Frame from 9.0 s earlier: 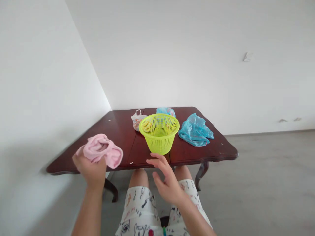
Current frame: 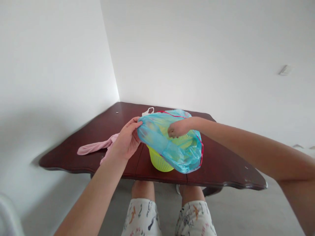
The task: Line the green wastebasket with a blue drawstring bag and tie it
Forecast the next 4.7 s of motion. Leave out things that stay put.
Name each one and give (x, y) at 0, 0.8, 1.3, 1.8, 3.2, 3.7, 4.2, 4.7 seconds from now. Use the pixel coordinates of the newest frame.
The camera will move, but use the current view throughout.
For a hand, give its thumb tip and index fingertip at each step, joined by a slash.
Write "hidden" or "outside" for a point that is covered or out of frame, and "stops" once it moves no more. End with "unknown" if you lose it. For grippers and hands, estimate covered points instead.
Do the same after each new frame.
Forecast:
blue drawstring bag: (172, 142) (169, 136) (166, 134) (166, 135) (172, 130) (171, 132) (170, 135) (172, 136)
green mesh wastebasket: (163, 158) (163, 158) (163, 158) (163, 158) (163, 158) (163, 158) (163, 158) (170, 149)
right hand: (166, 128)/(168, 126) (181, 123)/(179, 122) (179, 122)/(181, 123) (185, 119)/(186, 117) (187, 107)/(188, 109) (181, 120)/(185, 121) (187, 129)/(187, 126) (193, 151)/(191, 150)

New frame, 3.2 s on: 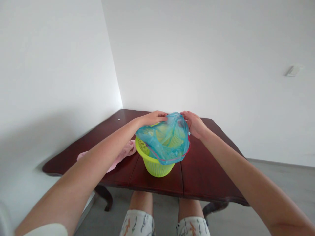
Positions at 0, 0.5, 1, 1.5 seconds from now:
left hand: (169, 121)/(166, 123) (159, 117)/(156, 118) (149, 126)/(148, 127) (148, 154)/(149, 150)
right hand: (180, 114)/(181, 116) (177, 127)/(181, 128) (183, 136)/(184, 132) (186, 160)/(184, 159)

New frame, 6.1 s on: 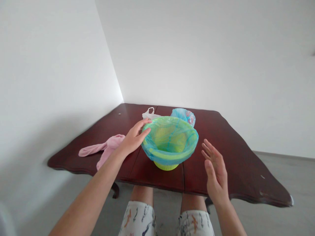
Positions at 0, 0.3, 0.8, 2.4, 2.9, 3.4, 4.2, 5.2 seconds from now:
blue drawstring bag: (170, 140) (170, 141) (172, 141) (177, 148) (177, 148) (177, 148) (173, 142) (177, 145)
green mesh wastebasket: (169, 146) (169, 148) (170, 148) (176, 157) stops
white plastic bag of trash: (150, 115) (150, 115) (150, 115) (168, 127) (171, 149) (177, 151) stops
left hand: (151, 129)/(152, 123) (151, 133)/(154, 125) (145, 135)/(150, 126) (168, 130)/(172, 128) (184, 153)/(182, 148) (160, 148)/(159, 151) (152, 157)/(153, 157) (174, 164)/(180, 160)
right hand: (205, 160)/(206, 145) (197, 145)/(193, 132) (202, 142)/(201, 128) (201, 159)/(196, 156) (200, 158)/(193, 159) (197, 164)/(198, 157) (201, 158)/(198, 159) (210, 145)/(208, 148)

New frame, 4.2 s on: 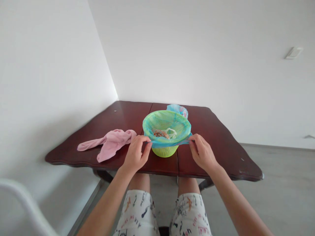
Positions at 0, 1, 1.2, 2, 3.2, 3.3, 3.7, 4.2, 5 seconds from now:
blue drawstring bag: (167, 130) (170, 132) (171, 133) (176, 135) (171, 127) (172, 129) (172, 124) (178, 136) (178, 140)
left hand: (149, 143)/(150, 143) (168, 147)/(173, 144) (168, 149)/(174, 147) (160, 143)/(171, 141) unknown
right hand: (190, 142)/(188, 143) (196, 130)/(196, 133) (197, 135)/(197, 139) (196, 142)/(196, 139) (188, 115)/(189, 117) (186, 113)/(188, 116) (195, 109)/(193, 102) (215, 128)/(209, 129) (203, 159)/(210, 168)

